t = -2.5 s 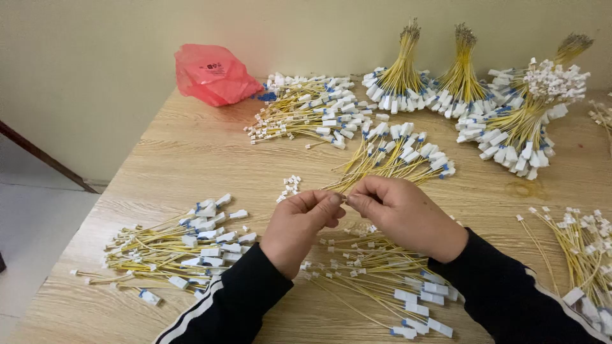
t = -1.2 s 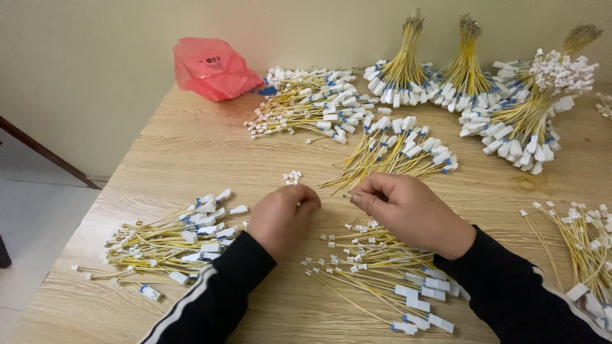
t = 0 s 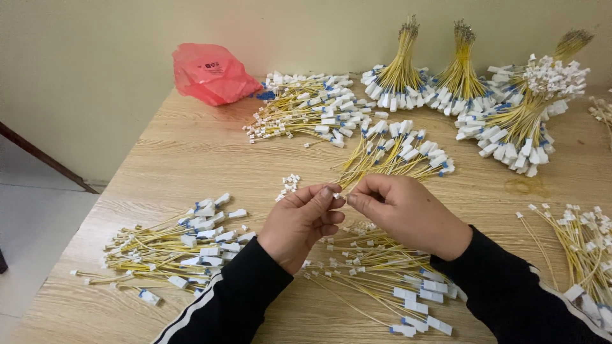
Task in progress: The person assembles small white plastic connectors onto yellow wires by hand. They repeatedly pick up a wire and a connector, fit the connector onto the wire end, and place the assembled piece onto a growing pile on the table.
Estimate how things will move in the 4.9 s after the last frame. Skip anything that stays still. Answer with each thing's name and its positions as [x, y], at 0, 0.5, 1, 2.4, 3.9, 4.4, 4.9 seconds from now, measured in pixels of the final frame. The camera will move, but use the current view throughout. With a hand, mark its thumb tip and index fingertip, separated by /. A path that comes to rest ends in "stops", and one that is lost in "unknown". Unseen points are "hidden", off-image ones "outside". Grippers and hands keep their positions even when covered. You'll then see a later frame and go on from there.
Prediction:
yellow wire with white plug: hidden hidden hidden hidden [370, 176] [345, 188] [349, 188]
left hand: [328, 190]/[339, 191] [330, 191]/[339, 192] [335, 195]/[342, 193] [345, 224]/[350, 221] [320, 182]/[323, 181] [342, 194]/[345, 193] [344, 194]/[345, 190]
right hand: [354, 196]/[358, 211] [354, 198]/[360, 213] [354, 195]/[358, 211] [407, 155]/[402, 154] [415, 155]/[406, 173] [349, 186]/[349, 199] [359, 183]/[359, 193]

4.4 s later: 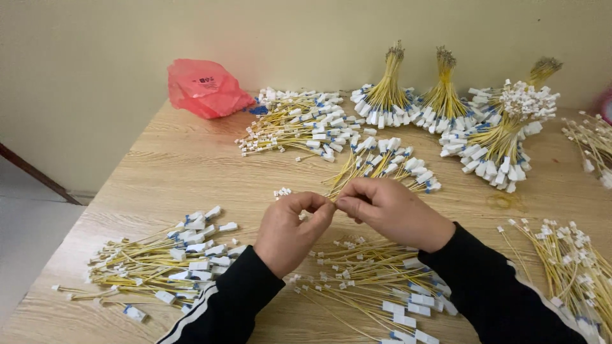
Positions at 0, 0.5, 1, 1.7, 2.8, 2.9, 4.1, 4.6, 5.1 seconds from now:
right hand: [339, 201]/[339, 213] [348, 197]/[348, 207] [347, 202]/[346, 210] [346, 198]/[343, 208] [348, 195]/[352, 207] [349, 195]/[354, 208] [345, 198]/[342, 205] [347, 201]/[345, 208] [347, 199]/[349, 208]

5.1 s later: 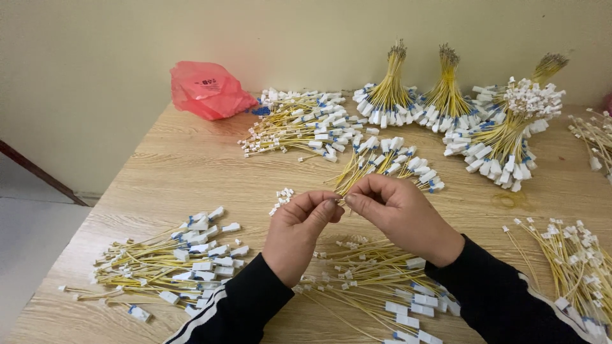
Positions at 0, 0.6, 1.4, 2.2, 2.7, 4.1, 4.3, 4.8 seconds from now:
left hand: [332, 203]/[339, 200] [331, 203]/[335, 208] [330, 203]/[337, 206] [332, 203]/[338, 210] [324, 195]/[335, 200] [315, 199]/[317, 197] [316, 199]/[321, 202] [322, 204]/[326, 207]
right hand: [348, 199]/[351, 208] [342, 205]/[342, 210] [346, 203]/[349, 212] [348, 204]/[350, 213] [351, 202]/[351, 212] [349, 209]/[348, 220] [344, 209]/[345, 220] [346, 204]/[348, 214]

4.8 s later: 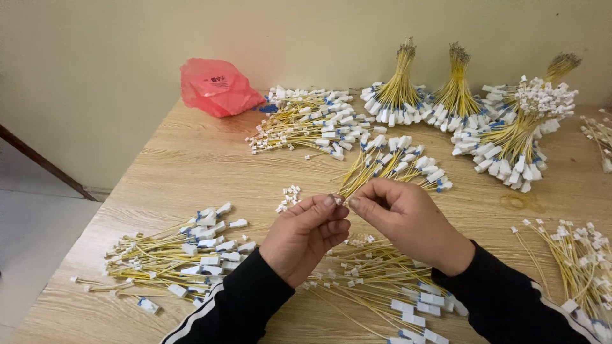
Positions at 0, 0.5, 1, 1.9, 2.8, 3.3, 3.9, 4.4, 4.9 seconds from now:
yellow wire with white plug: [346, 202] [371, 204] [370, 206] [364, 197] [361, 194] [366, 195] hidden hidden hidden
small white connector: [338, 201] [341, 200] [345, 203] [313, 193] [307, 192] [314, 194] hidden hidden hidden
left hand: [330, 202]/[334, 205] [332, 203]/[335, 204] [339, 207]/[345, 209] [306, 190]/[307, 197] [299, 191]/[300, 186] [306, 194]/[305, 187] [344, 243]/[350, 239] [338, 233]/[345, 230] [348, 186]/[348, 169]
right hand: [354, 202]/[356, 212] [354, 202]/[360, 215] [355, 204]/[357, 215] [395, 206]/[390, 196] [396, 206]/[391, 193] [403, 206]/[399, 193] [410, 177]/[404, 174] [390, 158]/[379, 159] [384, 166]/[384, 161]

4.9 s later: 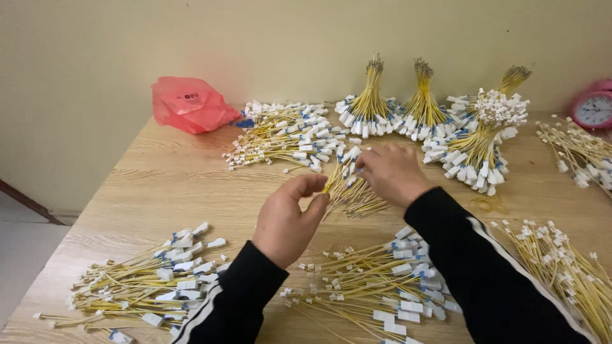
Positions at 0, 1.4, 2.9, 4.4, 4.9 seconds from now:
yellow wire with white plug: [344, 180] [352, 190] [340, 199] [337, 201] [336, 205]
left hand: [326, 199]/[325, 182] [311, 195]/[310, 204] [332, 200]/[335, 199] [330, 199]/[330, 201] [289, 238]/[286, 226]
right hand: [361, 176]/[361, 171] [382, 186]/[384, 183] [350, 198]/[347, 202] [346, 200]/[344, 206] [347, 206]/[345, 212]

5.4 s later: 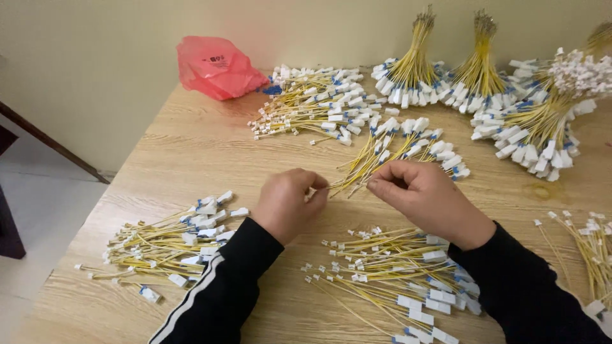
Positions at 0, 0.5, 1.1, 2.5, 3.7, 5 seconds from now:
yellow wire with white plug: [364, 183] [377, 182] [377, 185] hidden hidden hidden
left hand: [326, 194]/[324, 188] [361, 183]/[371, 179] [361, 183]/[369, 182] [359, 158]/[350, 160] [345, 170]/[345, 174] [352, 173]/[358, 179]
right hand: [375, 188]/[372, 194] [385, 181]/[387, 189] [385, 187]/[390, 192] [406, 177]/[402, 181] [384, 172]/[387, 178] [370, 173]/[367, 179]

